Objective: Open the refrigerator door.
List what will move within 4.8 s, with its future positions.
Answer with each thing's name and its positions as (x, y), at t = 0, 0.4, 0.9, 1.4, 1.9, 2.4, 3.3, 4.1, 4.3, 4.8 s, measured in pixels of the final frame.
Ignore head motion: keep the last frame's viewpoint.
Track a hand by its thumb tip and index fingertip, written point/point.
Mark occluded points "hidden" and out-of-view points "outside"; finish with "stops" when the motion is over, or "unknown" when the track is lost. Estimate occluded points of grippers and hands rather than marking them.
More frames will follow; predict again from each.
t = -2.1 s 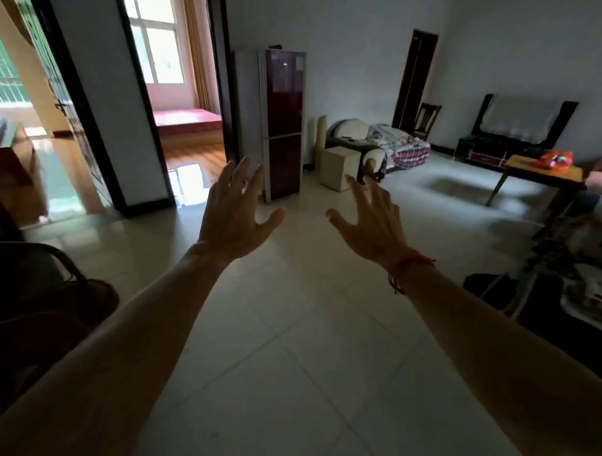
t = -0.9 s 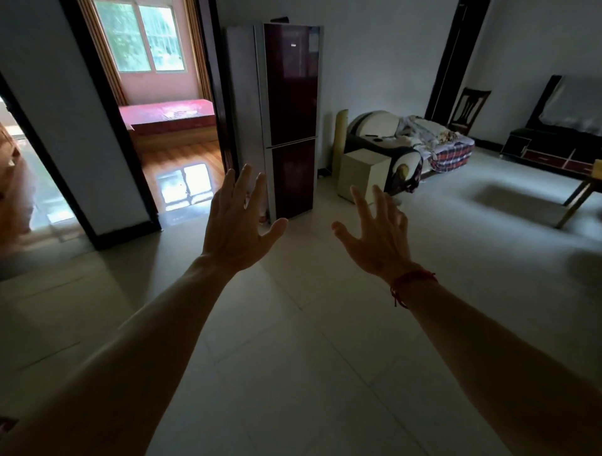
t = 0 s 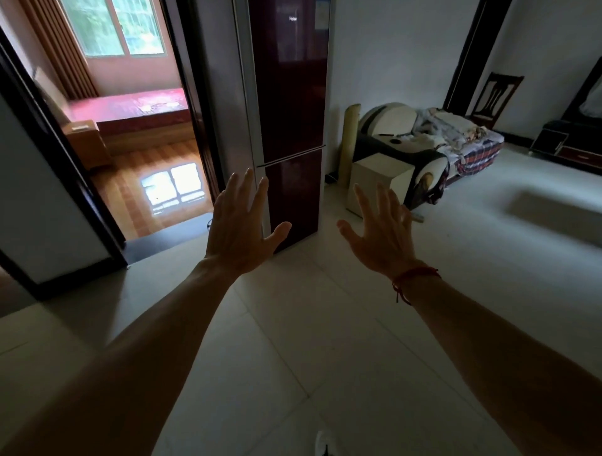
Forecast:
maroon upper refrigerator door: (289, 75) (289, 75) (289, 75) (289, 75) (289, 75) (289, 75) (293, 70) (298, 64) (297, 62) (313, 74)
left hand: (288, 220)/(262, 180) (297, 152)/(277, 124) (283, 123)/(268, 104) (271, 92)/(259, 77) (268, 75)/(254, 65) (261, 71)/(248, 60) (244, 54)/(244, 57) (266, 66)/(264, 61) (280, 66)/(276, 59) (298, 73)/(299, 72)
right hand: (341, 220)/(360, 186) (337, 154)/(347, 131) (314, 126)/(322, 109) (296, 95)/(303, 81) (285, 79)/(290, 64) (277, 74)/(281, 61) (252, 73)/(257, 51) (264, 77)/(277, 52) (274, 78)/(290, 53) (307, 84)/(320, 64)

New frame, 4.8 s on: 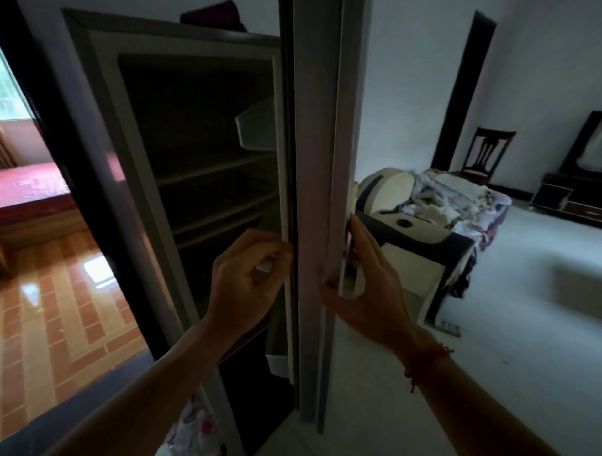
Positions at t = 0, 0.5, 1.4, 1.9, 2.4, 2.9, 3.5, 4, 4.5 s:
maroon upper refrigerator door: (318, 207) (386, 208) (427, 183) (425, 159) (422, 150) (424, 149) (434, 166) stops
left hand: (288, 254)/(290, 248) (331, 264)/(335, 255) (449, 248)/(442, 249) (481, 229)/(483, 227) (488, 211)/(490, 210) (490, 212)/(490, 205) (436, 206)/(416, 187) (353, 209)/(328, 181) (383, 216)/(361, 182)
right hand: (319, 280)/(353, 216) (429, 272)/(439, 242) (543, 228)/(543, 218) (544, 203)/(546, 196) (512, 186)/(524, 181) (513, 188)/(526, 180) (464, 192)/(492, 166) (398, 209)/(419, 171) (426, 213)/(448, 176)

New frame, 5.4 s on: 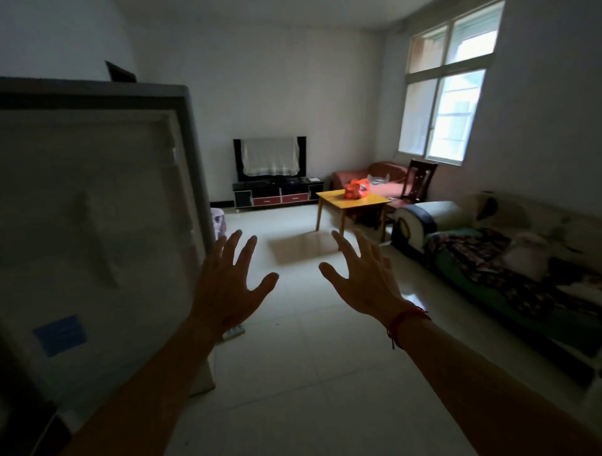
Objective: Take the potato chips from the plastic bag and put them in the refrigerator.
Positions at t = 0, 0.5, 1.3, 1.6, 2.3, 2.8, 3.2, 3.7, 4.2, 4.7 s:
left hand: (276, 272)/(253, 238) (355, 260)/(330, 234) (360, 217)/(347, 206) (368, 201)/(357, 193) (383, 177)/(374, 173) (376, 168)/(369, 165) (377, 164)/(370, 162) (378, 160)/(372, 158) (372, 161)/(366, 160) (368, 163)/(362, 163)
right hand: (324, 264)/(337, 230) (399, 259)/(407, 233) (387, 220)/(396, 205) (389, 204)/(398, 193) (399, 179)/(405, 173) (389, 170)/(393, 166) (388, 167)/(392, 162) (388, 163)/(390, 159) (380, 164)/(381, 160) (373, 167)/(374, 164)

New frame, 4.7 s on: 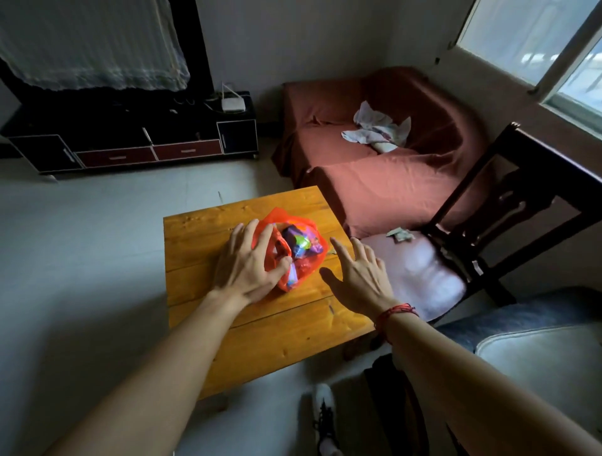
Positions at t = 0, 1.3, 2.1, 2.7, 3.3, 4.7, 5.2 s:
blue Lay's potato chip bag: (301, 242) (298, 237) (302, 243) (295, 186) outside hidden hidden
left hand: (289, 257)/(269, 224) (296, 225)/(289, 232) (300, 235)/(289, 235) (288, 188)/(283, 176) outside unknown
right hand: (321, 267)/(334, 232) (307, 227)/(314, 226) (305, 231)/(314, 240) (299, 183)/(297, 189) outside unknown

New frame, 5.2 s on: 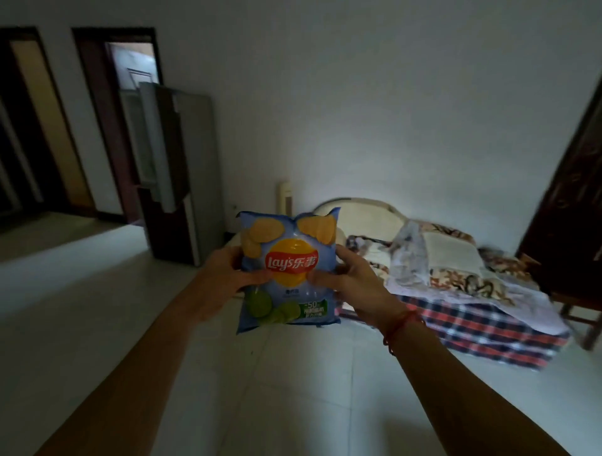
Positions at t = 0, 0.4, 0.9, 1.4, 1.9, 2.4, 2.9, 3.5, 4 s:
blue Lay's potato chip bag: (289, 270) (219, 260) (153, 238) (85, 199) (74, 177) (64, 163) (48, 154) (84, 145) (115, 140)
left hand: (274, 274)/(272, 252) (201, 265)/(202, 244) (135, 243)/(134, 231) (70, 205)/(66, 196) (62, 177)/(59, 171) (54, 164)/(52, 158) (38, 154)/(38, 149) (75, 144)/(79, 142) (108, 139)/(114, 138)
right hand: (310, 276)/(310, 252) (240, 259)/(238, 238) (170, 236)/(168, 219) (99, 199)/(99, 185) (83, 173)/(85, 166) (74, 162)/(75, 156) (57, 154)/(60, 150) (90, 146)/(92, 140) (118, 140)/(122, 136)

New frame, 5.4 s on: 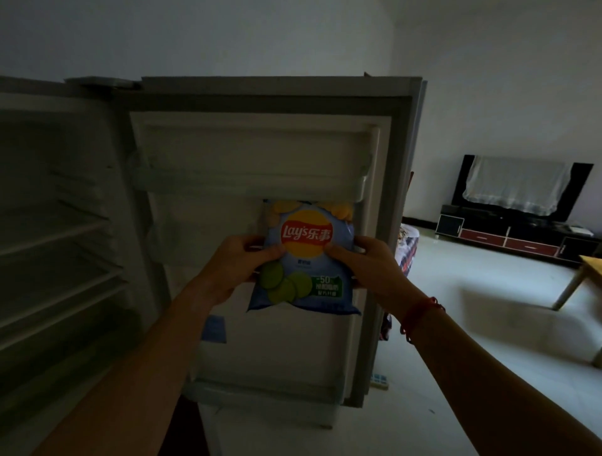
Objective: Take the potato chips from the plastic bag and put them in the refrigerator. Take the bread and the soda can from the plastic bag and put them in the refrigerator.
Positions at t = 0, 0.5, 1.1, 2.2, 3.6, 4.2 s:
blue Lay's potato chip bag: (306, 256) (305, 244) (304, 255) (309, 256) (307, 266) hidden
left hand: (284, 244)/(283, 239) (289, 239)/(290, 223) (290, 254)/(292, 238) (281, 263)/(271, 248) (495, 378)/(448, 305) outside
right hand: (327, 245)/(332, 240) (324, 236)/(327, 222) (319, 250)/(323, 242) (337, 253)/(346, 239) (557, 410)/(599, 347) outside

